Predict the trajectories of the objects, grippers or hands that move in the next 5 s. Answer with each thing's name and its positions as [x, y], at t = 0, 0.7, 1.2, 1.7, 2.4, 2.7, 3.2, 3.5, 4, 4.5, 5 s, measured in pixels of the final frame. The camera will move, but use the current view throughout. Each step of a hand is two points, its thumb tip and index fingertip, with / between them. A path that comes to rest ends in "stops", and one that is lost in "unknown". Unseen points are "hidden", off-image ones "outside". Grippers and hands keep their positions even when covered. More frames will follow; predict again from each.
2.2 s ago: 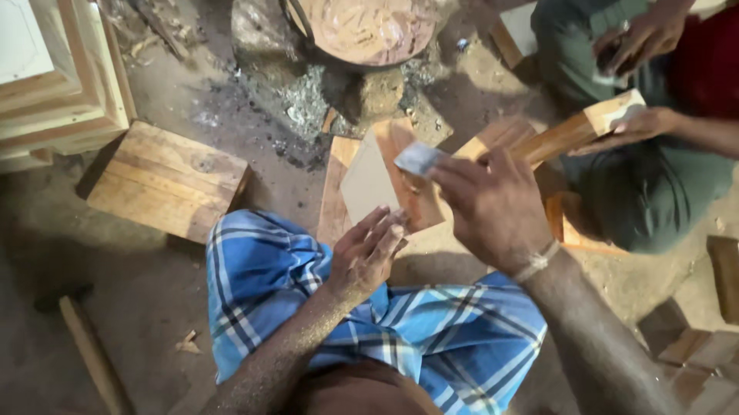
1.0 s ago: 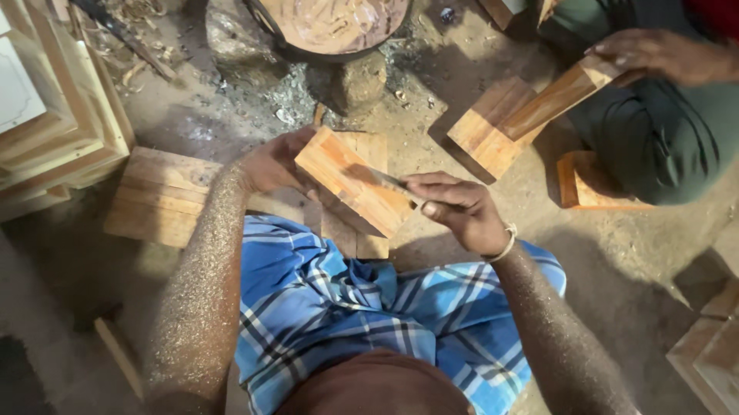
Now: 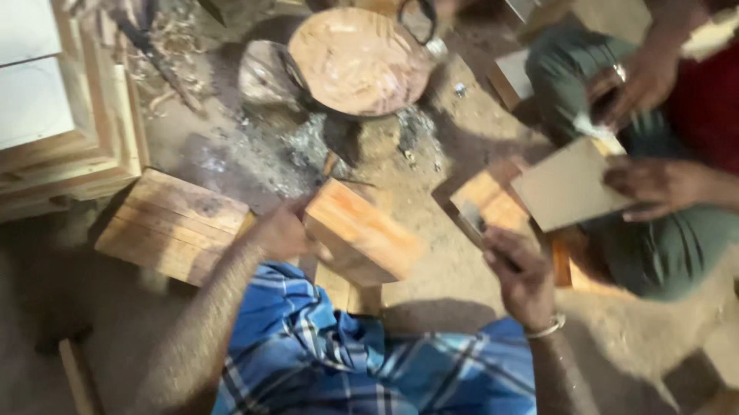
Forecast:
metal putty scraper with dark handle: [478, 225] [408, 198] [370, 184] [380, 241] [495, 315] [426, 246] [386, 165] [388, 266] [403, 290] [424, 336] [397, 212]
shallow wooden box with pale panel: [361, 234] [356, 252] [358, 248] [358, 246] [367, 226] [364, 241] [364, 241] [364, 243] [364, 236] [366, 227] [381, 219]
left hand: [326, 260]/[330, 200] [379, 218]/[331, 193] [339, 206]/[326, 199] [338, 207]/[326, 199] [393, 233]/[409, 220] [352, 254]/[377, 236] [334, 261]/[350, 224] [332, 266]/[350, 226] [348, 217]/[338, 180] [384, 198]/[353, 145] [397, 290]/[360, 246]
right hand: [484, 252]/[484, 231] [382, 107]/[386, 111] [382, 218]/[378, 197] [408, 277]/[391, 255] [485, 338]/[495, 309] [423, 264]/[426, 239] [398, 196]/[391, 180] [407, 297]/[398, 273] [411, 334]/[404, 317] [437, 377]/[434, 351] [418, 247]/[419, 223]

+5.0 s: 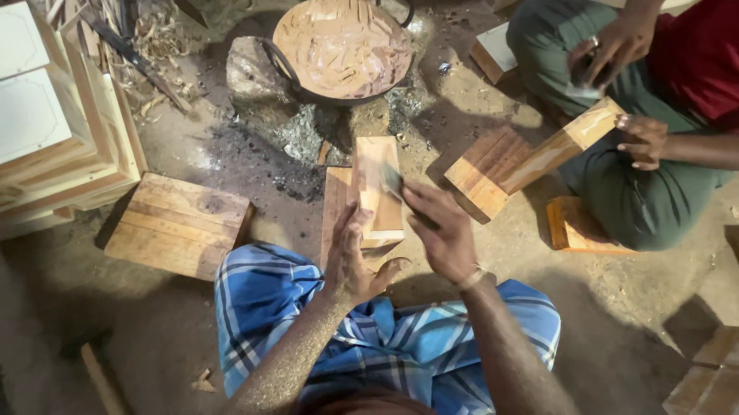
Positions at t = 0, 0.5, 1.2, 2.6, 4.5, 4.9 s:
metal putty scraper with dark handle: [394, 183] [397, 159] [481, 265] [470, 280] hidden hidden
shallow wooden box with pale panel: [379, 191] [377, 194] [381, 210] [368, 182] hidden hidden
left hand: [401, 259]/[361, 217] [402, 273]/[361, 222] [372, 212]/[399, 167] [368, 238]/[336, 201] outside outside
right hand: [417, 216]/[416, 191] [420, 187]/[402, 169] [488, 301]/[488, 276] [493, 323]/[488, 296] [490, 196]/[506, 186] [515, 222]/[521, 208]

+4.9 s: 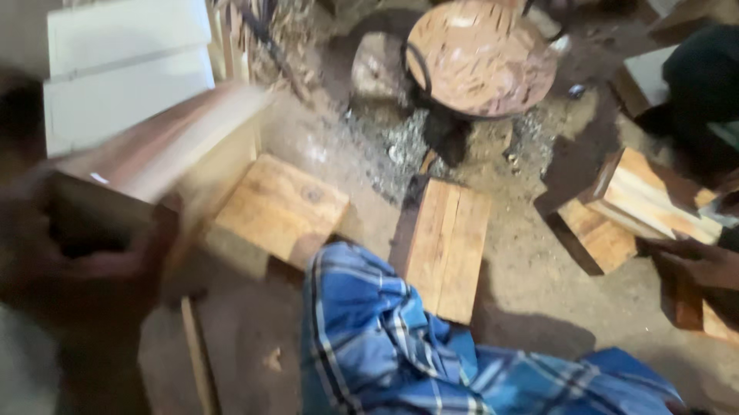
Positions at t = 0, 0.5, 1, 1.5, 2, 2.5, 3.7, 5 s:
metal putty scraper with dark handle: hidden [609, 356] [466, 288] [444, 293] [487, 248] [494, 242] hidden [447, 292]
deeper wooden box with striped sides: [156, 173] [463, 245] [487, 251] [487, 251] [485, 255] [484, 255] [479, 257] [480, 251]
left hand: [140, 211]/[123, 213] [393, 237]/[392, 236] [413, 255]/[410, 255] [416, 258]/[414, 259] [414, 260]/[407, 259] [414, 259]/[410, 256] [413, 249]/[415, 252] [423, 243]/[415, 249]
right hand: [656, 296]/[664, 280] [640, 371]/[596, 351] [467, 322]/[475, 292] [449, 310]/[451, 290] [495, 274]/[494, 257] [473, 257]/[491, 258] [515, 169]/[517, 153] [454, 320]/[456, 295]

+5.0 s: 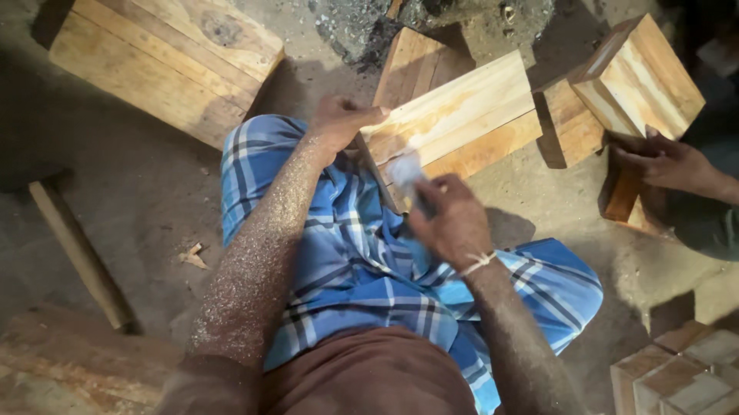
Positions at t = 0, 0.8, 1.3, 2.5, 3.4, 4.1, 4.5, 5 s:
metal putty scraper with dark handle: [409, 176] [497, 123] [531, 118] [497, 174] outside outside outside [434, 184]
deeper wooden box with striped sides: [450, 129] [442, 134] [439, 136] [449, 135] [431, 137] [434, 143] [441, 140] [445, 128]
left hand: [384, 114]/[372, 121] [379, 118]/[357, 122] [376, 119]/[353, 123] [385, 117]/[366, 124] [376, 113]/[370, 117] [390, 127]/[382, 129] [393, 123]/[384, 127] [381, 123]/[370, 131]
right hand: [412, 207]/[419, 181] [497, 161]/[501, 141] [531, 146]/[539, 126] [497, 198]/[508, 172] outside outside outside [440, 221]/[445, 190]

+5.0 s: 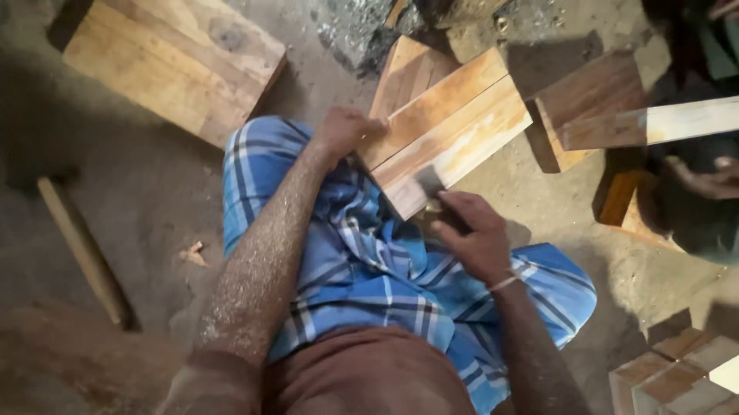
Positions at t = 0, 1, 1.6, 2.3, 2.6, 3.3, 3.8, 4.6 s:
metal putty scraper with dark handle: [432, 186] [458, 127] [508, 111] [380, 190] [501, 113] [511, 89] [408, 166] [481, 172]
deeper wooden box with striped sides: [443, 133] [441, 138] [436, 144] [444, 135] [438, 142] [433, 149] [445, 145] [441, 143]
left hand: [381, 127]/[369, 136] [385, 131]/[363, 140] [380, 133]/[358, 138] [385, 128]/[364, 134] [385, 129]/[363, 134] [377, 130]/[354, 139] [372, 114]/[366, 128] [385, 122]/[378, 128]
right hand: [438, 222]/[443, 192] [467, 167]/[468, 144] [518, 132]/[521, 112] [389, 214]/[397, 191] [525, 138]/[510, 128] [518, 124]/[525, 104] [416, 177]/[429, 167] [465, 192]/[478, 170]

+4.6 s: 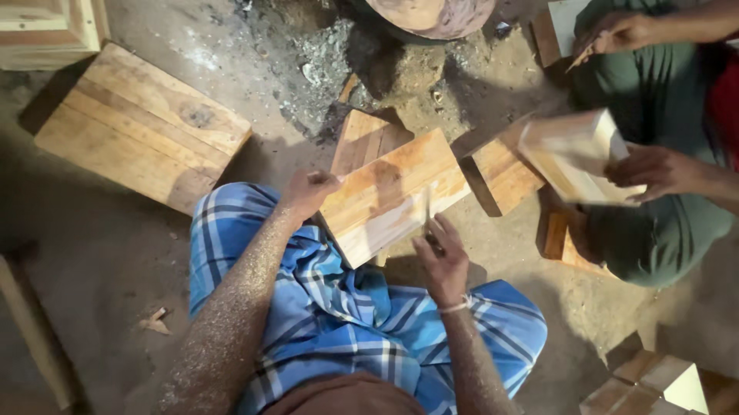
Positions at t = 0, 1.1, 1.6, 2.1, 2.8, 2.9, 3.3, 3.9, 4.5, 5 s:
metal putty scraper with dark handle: [430, 221] [412, 169] [353, 227] [424, 230] [426, 178] [426, 169] [427, 123] [396, 101] [426, 234] [414, 280]
deeper wooden box with striped sides: [394, 197] [393, 200] [396, 195] [382, 193] [376, 185] [374, 187] [372, 178] [373, 178] [370, 169] [370, 169]
left hand: [343, 182]/[337, 187] [338, 180]/[334, 188] [336, 175]/[333, 185] [356, 236]/[334, 220] [407, 207]/[368, 149] [407, 211]/[369, 156] [371, 184]/[358, 159] [363, 180]/[357, 157] [352, 175]/[346, 153] [384, 169]/[362, 127]
right hand: [417, 240]/[427, 220] [417, 201]/[420, 187] [361, 256]/[367, 240] [421, 228]/[425, 217] [416, 25]/[407, 23] [423, 28]/[412, 29] [426, 137]/[426, 110] [416, 140]/[401, 123] [425, 261]/[422, 246] [431, 325]/[426, 304]

